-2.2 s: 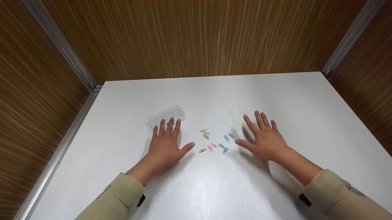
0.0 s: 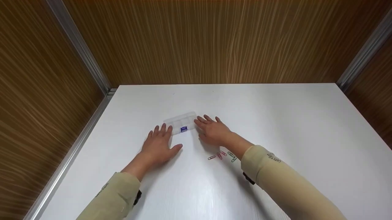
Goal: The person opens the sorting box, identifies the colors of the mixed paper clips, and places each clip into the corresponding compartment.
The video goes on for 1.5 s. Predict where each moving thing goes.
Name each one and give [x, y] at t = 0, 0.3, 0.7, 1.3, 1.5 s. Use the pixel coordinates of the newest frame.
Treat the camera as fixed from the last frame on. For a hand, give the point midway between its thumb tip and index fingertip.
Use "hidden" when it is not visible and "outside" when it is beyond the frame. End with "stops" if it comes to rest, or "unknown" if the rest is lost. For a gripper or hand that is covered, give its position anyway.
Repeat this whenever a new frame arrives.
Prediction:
clear plastic sorting box with blue latch: [181, 123] [189, 122] [202, 121] [217, 121] [220, 121]
left hand: [179, 134] [186, 133] [199, 130] unknown
right hand: [200, 126] [208, 125] [221, 124] [237, 125] [240, 125]

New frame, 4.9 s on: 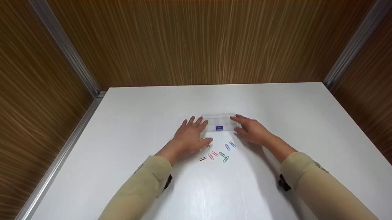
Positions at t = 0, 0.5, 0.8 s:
left hand: [213, 128] [220, 124] [221, 123]

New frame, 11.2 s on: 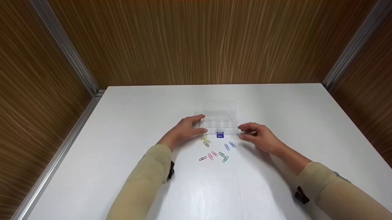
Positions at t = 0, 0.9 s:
right hand: [242, 131] [234, 141]

